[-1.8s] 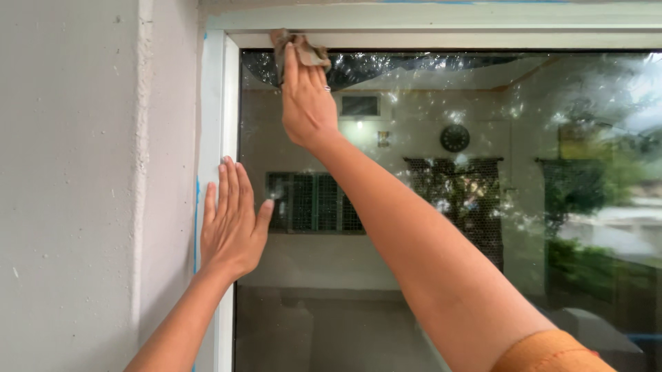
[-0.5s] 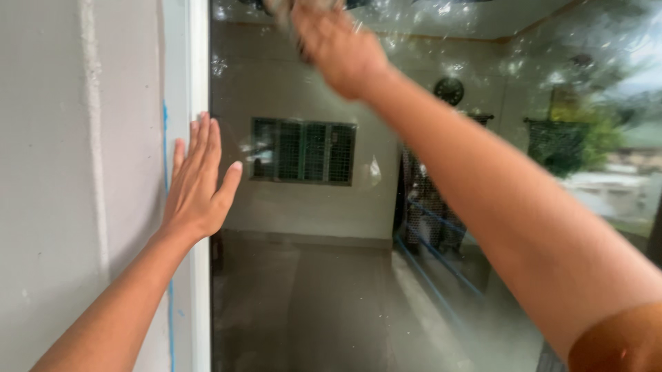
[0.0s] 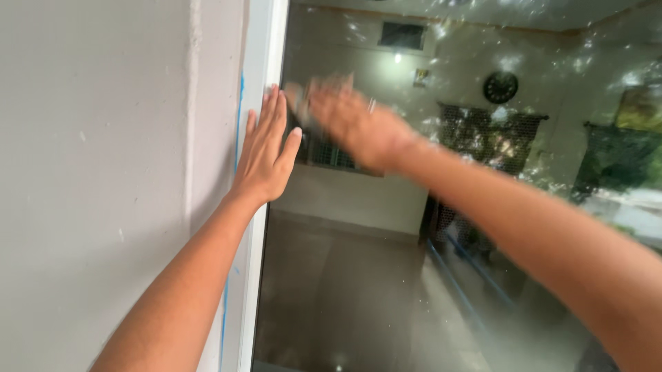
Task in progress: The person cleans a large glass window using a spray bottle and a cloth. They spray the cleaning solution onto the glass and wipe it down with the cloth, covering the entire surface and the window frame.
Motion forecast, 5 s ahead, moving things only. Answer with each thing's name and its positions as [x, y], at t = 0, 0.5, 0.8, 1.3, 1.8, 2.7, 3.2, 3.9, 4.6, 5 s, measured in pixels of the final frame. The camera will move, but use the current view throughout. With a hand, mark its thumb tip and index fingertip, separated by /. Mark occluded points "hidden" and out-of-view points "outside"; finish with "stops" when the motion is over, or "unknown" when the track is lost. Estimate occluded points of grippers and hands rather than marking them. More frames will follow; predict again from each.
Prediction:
patterned cleaning cloth: [313, 101] [315, 234] [418, 28] [320, 179] [359, 272] [372, 291] [333, 238] [358, 173] [362, 151] [359, 74]
left hand: [296, 132]/[279, 91] [290, 160]/[279, 120] [301, 172]/[288, 131] [309, 178]/[297, 140] [336, 253]/[336, 232] [371, 212]/[360, 218] [342, 175]/[344, 194] [354, 189]/[358, 151] [295, 128]/[300, 91] [312, 143]/[308, 99]
right hand: [353, 134]/[316, 103] [343, 243]/[314, 230] [417, 62]/[412, 28] [322, 229]/[308, 182] [386, 251]/[351, 232] [382, 254]/[369, 251] [387, 236]/[402, 191] [397, 128]/[398, 103] [351, 154]/[369, 104] [348, 110]/[367, 49]

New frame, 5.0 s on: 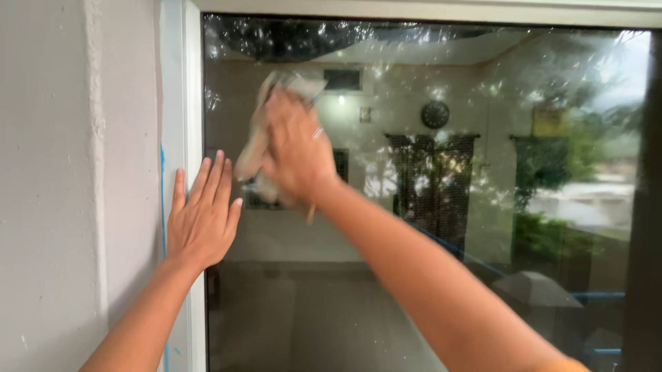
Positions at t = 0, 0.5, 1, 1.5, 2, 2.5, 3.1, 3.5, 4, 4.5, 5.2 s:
patterned cleaning cloth: [274, 134] [334, 139] [230, 147] [254, 332] [272, 66] [218, 186] [269, 239] [304, 75] outside outside [320, 114]
left hand: [237, 204]/[227, 164] [232, 199]/[223, 162] [218, 189]/[214, 158] [204, 187]/[215, 172] [203, 197]/[190, 161] [184, 192]/[174, 155] [220, 217]/[198, 177] [215, 207]/[194, 165] [267, 245]/[246, 203] [270, 242]/[248, 196] [254, 184]/[233, 139]
right hand: [270, 167]/[278, 112] [339, 166]/[332, 126] [227, 196]/[225, 148] [281, 348]/[242, 313] [259, 66]/[277, 35] [201, 241]/[196, 192] [294, 271]/[259, 232] [303, 110]/[305, 53] outside outside/[253, 362] [318, 142]/[325, 86]

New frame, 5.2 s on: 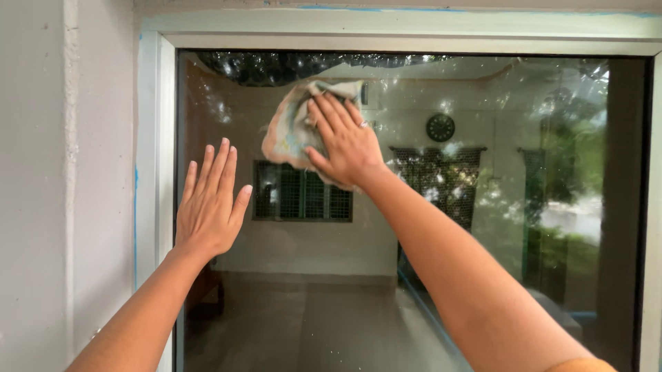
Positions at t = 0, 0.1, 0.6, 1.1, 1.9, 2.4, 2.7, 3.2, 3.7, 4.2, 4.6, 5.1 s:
patterned cleaning cloth: [308, 126] [315, 109] [235, 98] [400, 60] [406, 107] [209, 235] [298, 180] [574, 144] [517, 152] [295, 214] [291, 259] [447, 190]
left hand: [246, 187]/[229, 147] [249, 175]/[230, 138] [266, 171]/[240, 138] [316, 130]/[298, 94] [246, 133]/[226, 96] [206, 171]/[197, 130] [250, 184]/[245, 145] [288, 198]/[274, 163] [285, 200]/[269, 163] [237, 231]/[223, 189] [265, 229]/[257, 189] [372, 208]/[368, 166]
right hand: [306, 151]/[312, 101] [309, 130]/[321, 81] [240, 123]/[244, 74] [396, 73]/[416, 32] [368, 122]/[405, 92] [210, 255]/[205, 208] [301, 206]/[300, 165] [546, 149]/[587, 120] [473, 160]/[518, 133] [280, 236]/[291, 189] [288, 289]/[274, 246] [446, 215]/[455, 170]

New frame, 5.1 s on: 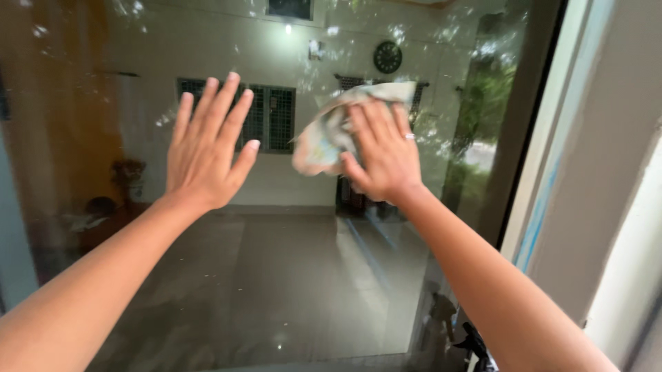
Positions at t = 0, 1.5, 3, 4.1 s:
patterned cleaning cloth: [346, 126] [384, 156] [497, 210] [241, 202]
left hand: [253, 143]/[246, 90] [245, 138]/[240, 79] [360, 175]/[362, 129] [211, 184]/[210, 132]
right hand: [345, 154]/[357, 102] [334, 159]/[372, 143] [463, 227]/[487, 204] [194, 234]/[231, 190]

